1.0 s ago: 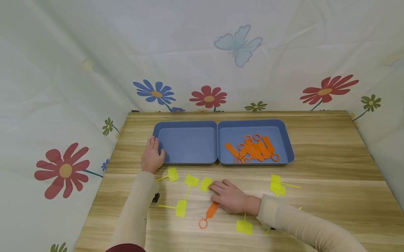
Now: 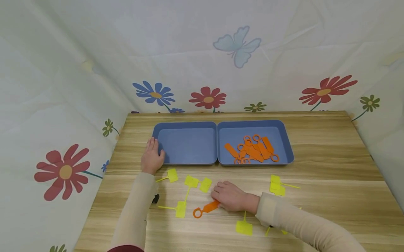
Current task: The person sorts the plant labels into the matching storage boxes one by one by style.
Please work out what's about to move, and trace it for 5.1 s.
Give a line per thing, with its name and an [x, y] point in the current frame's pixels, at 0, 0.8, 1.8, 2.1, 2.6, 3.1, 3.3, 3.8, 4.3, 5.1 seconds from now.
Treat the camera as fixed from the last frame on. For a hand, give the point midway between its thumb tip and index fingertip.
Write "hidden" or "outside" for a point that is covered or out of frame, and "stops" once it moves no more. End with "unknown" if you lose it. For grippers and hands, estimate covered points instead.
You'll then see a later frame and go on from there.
orange ring-top plant label: [208, 208] [213, 187] [233, 141] [233, 144] [232, 147] stops
right hand: [213, 201] [219, 188] [231, 148] [231, 150] [231, 152] [234, 151] [242, 142] [269, 132] [273, 140] [273, 141]

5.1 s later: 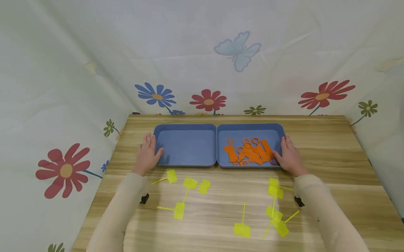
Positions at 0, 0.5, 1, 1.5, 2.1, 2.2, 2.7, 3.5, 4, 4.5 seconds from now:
yellow T-shaped plant label: [170, 177] [170, 177] [170, 177] [172, 177] [173, 183] [174, 183] [183, 165] [195, 159] stops
left hand: [156, 142] [157, 165] [166, 177] [169, 175] [171, 176] [172, 176] [183, 157] [194, 152] [193, 152] [191, 148]

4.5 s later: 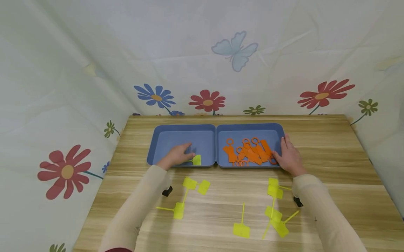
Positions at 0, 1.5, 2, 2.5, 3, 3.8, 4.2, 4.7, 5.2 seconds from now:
yellow T-shaped plant label: [203, 186] [206, 185] [206, 184] [206, 189] [210, 183] [194, 146] [189, 146] stops
left hand: [190, 148] [203, 183] [203, 183] [203, 184] [203, 176] [186, 141] [182, 144] [180, 148] [179, 148]

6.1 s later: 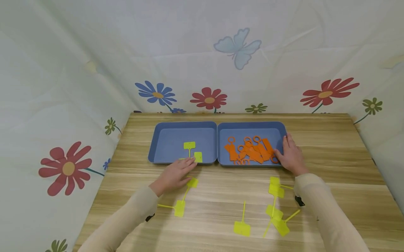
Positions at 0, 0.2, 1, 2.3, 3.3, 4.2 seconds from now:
yellow T-shaped plant label: [192, 183] [192, 183] [191, 183] [190, 183] [193, 149] [192, 152]
left hand: [191, 169] [191, 177] [189, 179] [189, 176] [186, 147] [183, 153]

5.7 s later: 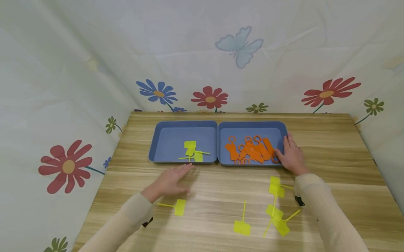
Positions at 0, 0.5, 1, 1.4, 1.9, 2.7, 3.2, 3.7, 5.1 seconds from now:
yellow T-shaped plant label: [179, 207] [179, 207] [182, 204] [187, 196] [190, 192] [190, 190] [188, 193] [190, 172] [179, 145]
left hand: [189, 177] [181, 196] [184, 196] [186, 194] [188, 189] [190, 189] [186, 188] [187, 164] [171, 145]

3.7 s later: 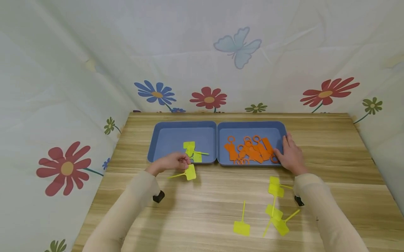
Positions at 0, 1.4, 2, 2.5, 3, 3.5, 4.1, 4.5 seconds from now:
yellow T-shaped plant label: [189, 173] [178, 146] stops
left hand: [186, 165] [169, 146] [168, 149] [193, 139] [226, 178] [238, 211] [242, 224] [241, 226]

